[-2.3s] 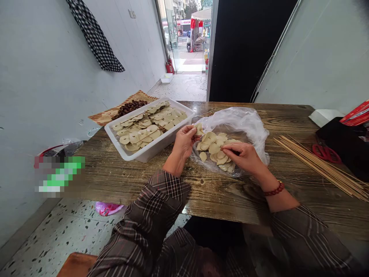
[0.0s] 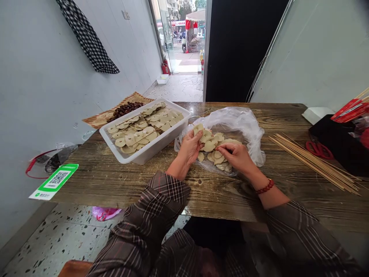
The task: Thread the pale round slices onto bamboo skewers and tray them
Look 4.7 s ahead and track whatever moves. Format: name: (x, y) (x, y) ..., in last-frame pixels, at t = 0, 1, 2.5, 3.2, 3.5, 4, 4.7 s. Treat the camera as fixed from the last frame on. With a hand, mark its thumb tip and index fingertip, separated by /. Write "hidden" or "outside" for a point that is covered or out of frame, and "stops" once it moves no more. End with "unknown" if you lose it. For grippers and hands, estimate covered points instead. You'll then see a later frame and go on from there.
bamboo skewer with pale slices: (209, 142) (231, 121) (212, 143) stops
pale round slice: (199, 131) (227, 111) (202, 136) stops
pale round slice: hidden (215, 146) (189, 123) (189, 123) (190, 124) stops
left hand: (205, 130)/(204, 129) (220, 156)/(223, 152) (187, 126)/(186, 124) (187, 125)/(186, 125) (189, 126)/(189, 126) stops
right hand: (218, 149)/(215, 152) (237, 133)/(234, 137) (223, 151)/(222, 155) (223, 150)/(222, 155) (224, 150)/(222, 154) (223, 150)/(221, 154) (223, 151)/(219, 153)

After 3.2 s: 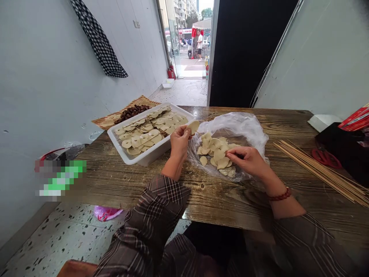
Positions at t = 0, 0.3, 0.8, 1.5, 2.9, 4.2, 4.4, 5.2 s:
bamboo skewer with pale slices: (216, 146) (216, 146) (215, 146) (215, 147) (212, 145) (211, 142) (210, 140) (207, 128)
pale round slice: (206, 139) (206, 139) (206, 139) (205, 139) (205, 138) (208, 137) (208, 137) (194, 125)
pale round slice: (194, 127) (195, 128) (195, 129) (196, 129) (199, 130) (200, 128) (199, 129) (185, 117)
left hand: (191, 129)/(191, 128) (194, 130)/(193, 129) (194, 131)/(191, 130) (195, 131)/(192, 130) (197, 127)/(199, 128) (197, 127)/(200, 129) (206, 133)/(207, 134) (198, 130)/(206, 135)
right hand: (227, 155)/(226, 159) (228, 155)/(225, 159) (227, 155)/(224, 159) (226, 156)/(223, 158) (224, 154)/(221, 158) (223, 152)/(220, 155) (223, 151)/(219, 155) (205, 141)/(208, 141)

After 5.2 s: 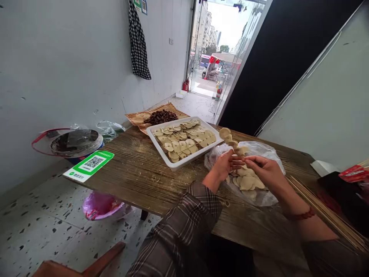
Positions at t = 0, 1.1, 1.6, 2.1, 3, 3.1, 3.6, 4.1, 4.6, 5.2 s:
bamboo skewer with pale slices: (236, 148) (197, 131) (182, 139) (184, 141) stops
bamboo skewer: hidden hidden hidden hidden hidden hidden hidden (310, 186) (287, 160) (272, 158)
right hand: (244, 160)/(242, 161) (194, 129)/(195, 131) (172, 148)/(168, 149) (240, 162)/(235, 161) (309, 198)/(306, 193) (307, 196)/(305, 194) (301, 194)/(302, 195) (312, 188)/(308, 187) (288, 167)/(284, 166) (273, 164)/(268, 164)

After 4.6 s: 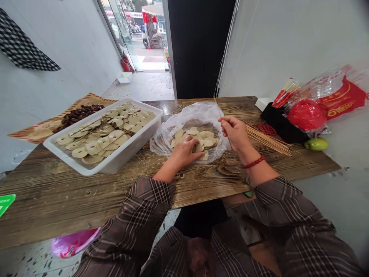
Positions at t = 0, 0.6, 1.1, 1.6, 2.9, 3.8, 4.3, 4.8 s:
bamboo skewer: (220, 114) (207, 118) (190, 136) (188, 140) (188, 139) stops
pale round slice: hidden (195, 143) (176, 130) (172, 127) (174, 127) (177, 128) (179, 129) (187, 131)
left hand: (203, 154)/(200, 146) (196, 150)/(198, 145) (176, 128)/(174, 130) (172, 128)/(170, 126) (173, 127)/(170, 128) (176, 130)/(173, 129) (177, 134)/(175, 128) (187, 134)/(178, 124)
right hand: (221, 121)/(219, 121) (208, 125)/(207, 125) (196, 140)/(193, 141) (194, 145)/(187, 143) (194, 144)/(187, 143) (194, 144)/(189, 144) (194, 143)/(190, 145) (194, 140)/(192, 142)

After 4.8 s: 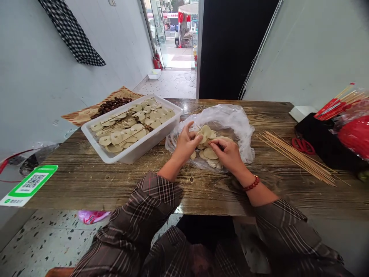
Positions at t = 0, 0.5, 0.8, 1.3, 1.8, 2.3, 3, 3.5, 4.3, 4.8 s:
bamboo skewer: (206, 140) (204, 142) (203, 134) (225, 117) (218, 124) (205, 138) stops
pale round slice: (205, 133) (198, 129) (207, 135) (225, 123) (219, 127) (207, 139) (205, 142) stops
pale round slice: hidden hidden hidden (211, 147) (197, 136) (189, 128) (184, 125) (186, 127) (187, 128) (191, 129)
left hand: (204, 136)/(196, 124) (200, 129)/(198, 135) (210, 136)/(207, 143) (214, 161)/(216, 151) (196, 134)/(195, 135) (190, 129)/(186, 127) (185, 128)/(183, 124) (188, 130)/(187, 128) (187, 129)/(185, 127) (189, 131)/(189, 128)
right hand: (211, 144)/(207, 146) (208, 146)/(205, 148) (211, 144)/(208, 147) (230, 131)/(226, 133) (224, 135)/(221, 137) (214, 146)/(212, 148) (213, 149)/(211, 153) stops

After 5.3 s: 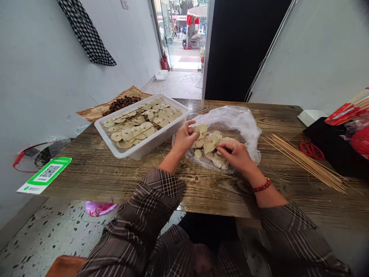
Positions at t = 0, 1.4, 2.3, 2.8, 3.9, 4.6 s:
bamboo skewer: (210, 141) (207, 136) (236, 116) (232, 119) (212, 136) (209, 139)
pale round slice: (212, 142) (208, 140) (235, 125) (231, 127) (216, 143) (212, 148)
pale round slice: (201, 131) (205, 133) (236, 117) (232, 119) (213, 134) (209, 139)
pale round slice: hidden hidden (218, 145) (220, 145) (192, 125) (189, 122)
left hand: (200, 135)/(198, 124) (208, 129)/(206, 129) (221, 154)/(225, 150) (222, 146)/(223, 148) (193, 124)/(189, 124) (190, 121)/(187, 122)
right hand: (218, 148)/(215, 152) (217, 146)/(214, 148) (240, 131)/(237, 133) (237, 132)/(233, 135) (223, 146)/(221, 148) (220, 150)/(219, 153)

